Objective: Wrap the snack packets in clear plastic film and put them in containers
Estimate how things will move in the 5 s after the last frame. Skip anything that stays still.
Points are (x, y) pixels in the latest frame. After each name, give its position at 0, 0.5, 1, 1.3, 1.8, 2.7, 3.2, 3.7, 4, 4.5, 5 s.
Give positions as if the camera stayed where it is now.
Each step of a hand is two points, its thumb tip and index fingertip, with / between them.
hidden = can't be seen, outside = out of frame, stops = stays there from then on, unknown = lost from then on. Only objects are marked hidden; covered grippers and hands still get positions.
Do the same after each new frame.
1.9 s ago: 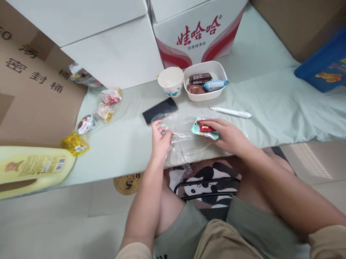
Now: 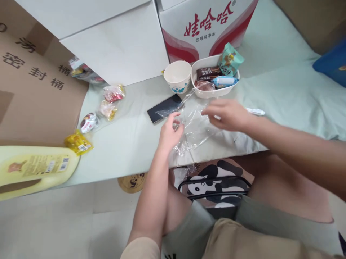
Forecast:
clear plastic film sheet: (194, 129) (191, 133) (195, 134) (201, 135) (201, 128) (208, 122) (208, 124) (204, 134) (205, 140) (202, 135) (205, 131)
left hand: (182, 126)/(180, 115) (169, 130)/(168, 119) (176, 136)/(176, 126) (171, 130)/(171, 130) (170, 125)/(165, 119) (180, 127)/(184, 125) (182, 132)/(186, 131) (170, 126)/(175, 128) (176, 139)/(177, 145) (177, 135)/(175, 134) (179, 141)/(176, 123)
right hand: (210, 110)/(199, 109) (213, 132)/(208, 127) (220, 130)/(217, 129) (229, 123)/(231, 126) (228, 120)/(231, 102) (232, 119)/(238, 91) (225, 128)/(229, 97) (233, 130)/(225, 107) (232, 143)/(224, 133) (225, 128)/(223, 109) (233, 121)/(233, 116)

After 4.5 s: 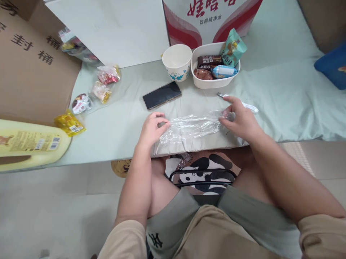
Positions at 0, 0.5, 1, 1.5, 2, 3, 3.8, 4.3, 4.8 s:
clear plastic film sheet: (195, 125) (198, 121) (198, 116) (193, 116) (193, 114) (196, 111) (195, 129) (194, 124) (196, 117)
left hand: (170, 123)/(169, 122) (171, 129)/(170, 111) (170, 121)/(170, 112) (154, 103)/(152, 108) (164, 112)/(156, 99) (171, 101)/(180, 105) (180, 107)/(181, 111) (186, 117)/(176, 99) (190, 112)/(188, 112)
right hand: (218, 120)/(219, 101) (226, 114)/(227, 109) (228, 113)/(228, 107) (228, 114)/(227, 108) (224, 112)/(231, 109) (201, 119)/(204, 118) (211, 115)/(210, 114) (203, 117)/(209, 94) (202, 112)/(203, 111)

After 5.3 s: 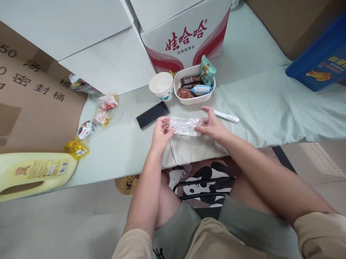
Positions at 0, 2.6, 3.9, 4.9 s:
yellow snack packet: (103, 119) (101, 120) (173, 125) (184, 130)
clear plastic film sheet: (102, 118) (100, 120) (173, 124) (184, 130)
white utility knife: (223, 115) (223, 115) (195, 121) (203, 122)
left hand: (175, 129)/(168, 123) (109, 130)/(101, 119) (172, 125)/(163, 120) (177, 129)/(174, 120)
right hand: (195, 126)/(198, 113) (180, 134)/(178, 136) (200, 122)/(196, 121) (196, 130)/(190, 117)

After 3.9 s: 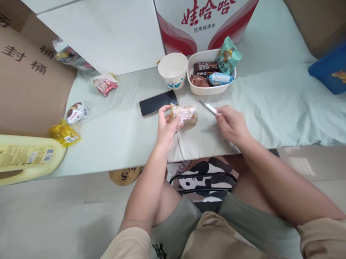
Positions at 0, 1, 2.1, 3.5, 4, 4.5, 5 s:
yellow snack packet: (183, 115) (197, 121) (193, 116) (195, 123) (193, 124) (206, 111) (199, 123)
clear plastic film sheet: (184, 114) (198, 121) (197, 116) (206, 121) (198, 115) (198, 106) (194, 125)
white utility knife: (215, 112) (235, 112) stops
left hand: (183, 115)/(171, 108) (191, 120)/(185, 110) (187, 120)/(185, 112) (182, 126)/(183, 130) (189, 123)/(186, 129) (177, 113)/(175, 119) (191, 120)/(182, 119)
right hand: (215, 114)/(209, 114) (210, 123)/(205, 107) (207, 124)/(204, 113) (225, 112)/(217, 110) (202, 128)/(196, 115) (205, 119)/(212, 99) (196, 135)/(198, 110)

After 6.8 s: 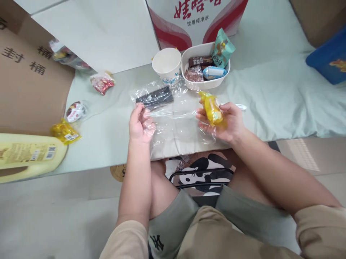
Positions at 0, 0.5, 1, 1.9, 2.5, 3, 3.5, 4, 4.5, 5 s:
yellow snack packet: (211, 109) (196, 118) (206, 61) stops
clear plastic film sheet: (173, 115) (156, 126) (167, 127) (173, 127) (173, 130) (176, 128) (178, 131) stops
left hand: (143, 100)/(143, 109) (115, 104)/(120, 115) (144, 109)/(140, 114) (154, 118)/(147, 112) (161, 153)/(156, 127) (169, 132)/(169, 123) (167, 136)/(166, 123) (166, 136)/(165, 122) (169, 137)/(168, 123) (169, 137)/(167, 124)
right hand: (217, 106)/(204, 105) (193, 121)/(192, 110) (218, 41)/(216, 25) (192, 140)/(186, 122) (196, 150)/(189, 124) (184, 136)/(178, 122) (204, 153)/(197, 128) (200, 126)/(199, 116) (190, 125)/(196, 120) (196, 130)/(204, 120)

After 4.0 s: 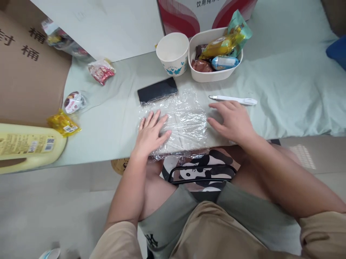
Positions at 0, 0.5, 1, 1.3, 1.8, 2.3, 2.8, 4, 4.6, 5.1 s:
right hand: (206, 120)/(204, 110) (196, 118)/(202, 114) (202, 124)/(210, 114) (208, 122)/(213, 112) (207, 114)/(209, 109) (211, 112)/(216, 106) (205, 116)/(204, 107) (211, 110)/(216, 100) (204, 129)/(204, 110) (205, 142)/(200, 117)

